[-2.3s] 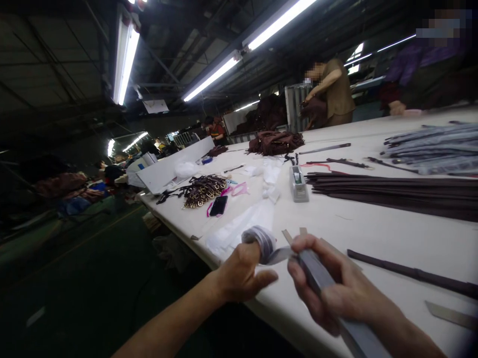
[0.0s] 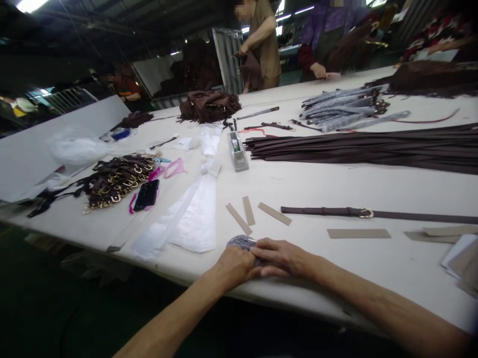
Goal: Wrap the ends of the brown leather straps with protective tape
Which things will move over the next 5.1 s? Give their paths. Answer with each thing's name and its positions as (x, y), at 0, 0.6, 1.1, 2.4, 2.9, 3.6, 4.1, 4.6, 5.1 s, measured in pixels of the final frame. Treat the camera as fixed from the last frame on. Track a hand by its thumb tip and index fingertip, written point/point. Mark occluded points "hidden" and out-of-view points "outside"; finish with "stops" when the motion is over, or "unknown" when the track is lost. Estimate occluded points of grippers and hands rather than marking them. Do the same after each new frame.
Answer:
plastic-sleeved belt: (241, 244) (244, 246) (244, 252) (218, 238) (224, 244) (245, 249) (247, 246) (247, 242) (244, 243)
short cardboard strip: (248, 210) (248, 210) (248, 210) (247, 236) (251, 238) (262, 242) (259, 241) hidden hidden
left hand: (267, 270)/(257, 261) (252, 267)/(256, 256) (250, 270)/(250, 261) (210, 245)/(217, 238) (217, 253)/(223, 241) (245, 266)/(248, 249) (251, 254)/(250, 247) (257, 258)/(258, 247) (248, 251)/(250, 250)
right hand: (265, 271)/(250, 254) (264, 262)/(258, 265) (254, 223)/(253, 222) (252, 238)/(250, 239) (259, 246)/(255, 246) (252, 256)/(255, 266) (257, 259)/(259, 260) (266, 262)/(255, 261) (258, 252)/(255, 257)

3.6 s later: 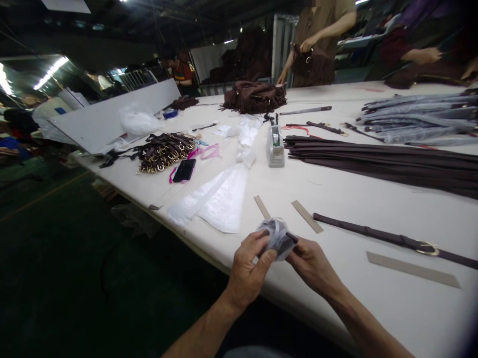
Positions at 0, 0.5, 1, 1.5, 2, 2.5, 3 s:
plastic-sleeved belt: (275, 240) (273, 238) (272, 235) stops
left hand: (274, 254)/(279, 240) (276, 247)/(275, 240) (279, 253)/(282, 243) (272, 244)/(275, 243) (270, 247)/(271, 242) (269, 249)/(274, 246) (274, 254)/(275, 250)
right hand: (280, 248)/(281, 258) (282, 254)/(282, 255) (289, 260)/(278, 255) (282, 247)/(277, 251) (274, 244)/(272, 242) (278, 246)/(275, 248) (283, 246)/(279, 254)

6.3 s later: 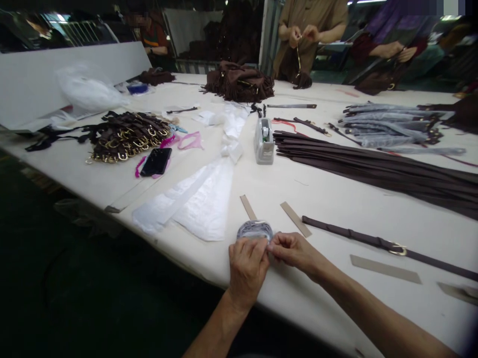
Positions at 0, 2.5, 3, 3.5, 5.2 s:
brown leather belt with gold buckle: (399, 246) (399, 246) (399, 246) (399, 246) (360, 212)
right hand: (267, 249)/(276, 256) outside outside (453, 259)/(440, 247) (351, 210)/(345, 204)

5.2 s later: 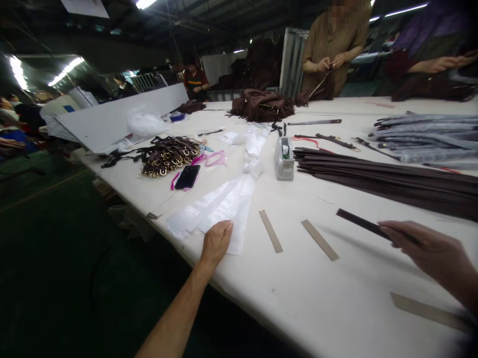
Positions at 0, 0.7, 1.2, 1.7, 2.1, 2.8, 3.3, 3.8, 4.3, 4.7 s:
brown leather belt with gold buckle: (396, 237) (299, 334) (314, 316) (331, 298) (354, 305) hidden hidden hidden hidden hidden
long translucent plastic sleeve: (235, 224) (259, 269) (234, 277) (188, 323) (257, 325) (279, 328) (281, 310) (293, 329) (308, 341) (309, 334)
left hand: (230, 227)/(234, 226) (245, 275)/(246, 266) (112, 236)/(119, 222) (146, 296)/(120, 284) (286, 316)/(277, 319) (293, 307)/(296, 301) (294, 284)/(292, 282) (310, 325)/(293, 331) (322, 351)/(307, 353) (322, 350)/(309, 350)
right hand: (381, 233)/(374, 226) (253, 248)/(261, 252) unknown

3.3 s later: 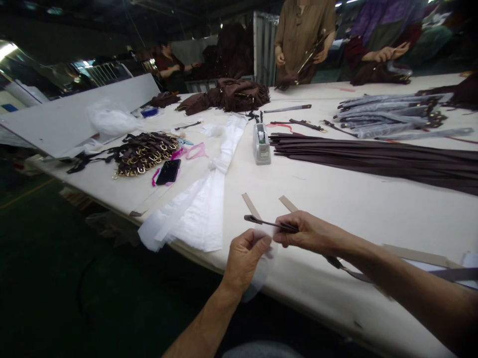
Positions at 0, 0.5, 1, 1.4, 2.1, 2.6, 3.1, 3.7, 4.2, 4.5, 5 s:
brown leather belt with gold buckle: (329, 259) (336, 237) (337, 249) (340, 251) (333, 257) (334, 254) (331, 261) (360, 236) (320, 265) (315, 261) (330, 236)
long translucent plastic sleeve: (260, 264) (271, 276) (282, 282) (284, 278) (279, 281) (278, 287) (279, 287) (293, 285) (288, 280) (281, 281) (283, 279)
left hand: (270, 242)/(270, 242) (283, 270)/(272, 278) (293, 285)/(283, 291) (292, 285)/(284, 289) (285, 274)/(285, 277) (286, 276)/(282, 286) (289, 278)/(288, 274) (294, 275)/(302, 270) (304, 293)/(296, 267) (299, 290)/(296, 278) (306, 299)/(301, 284)
right hand: (277, 239)/(282, 241) (333, 244)/(332, 244) (336, 257)/(331, 259) (340, 260)/(338, 262) (330, 265)/(329, 266) (338, 259)/(336, 260) (333, 265)/(341, 269) (313, 279)/(321, 277) (315, 270)/(318, 272) (306, 273)/(303, 264) (296, 281)/(293, 275)

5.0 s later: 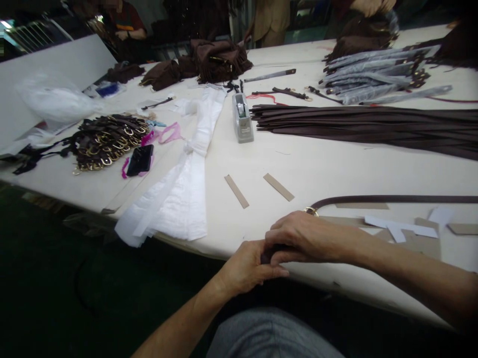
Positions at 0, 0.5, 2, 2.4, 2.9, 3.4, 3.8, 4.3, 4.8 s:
brown leather belt with gold buckle: (311, 212) (285, 241) (288, 243) (280, 253) (286, 239) (291, 242) (295, 253) (280, 253) (271, 240)
long translucent plastic sleeve: (266, 259) (258, 257) (250, 266) (251, 268) (232, 295) (241, 275) (248, 270) (255, 276) (245, 257)
left hand: (288, 276)/(284, 261) (285, 275)/(273, 241) (275, 292)/(271, 246) (275, 296)/(274, 252) (259, 274)/(242, 255) (246, 259)/(246, 263) (258, 251)/(254, 254) (261, 248)/(258, 252) (269, 274)/(255, 250)
right hand: (277, 262)/(274, 255) (282, 257)/(276, 241) (286, 255)/(296, 247) (285, 264)/(286, 254) (280, 250)/(283, 241) (287, 252)/(291, 244) (294, 267)/(294, 252) (285, 248)/(287, 245) (274, 239)/(273, 245)

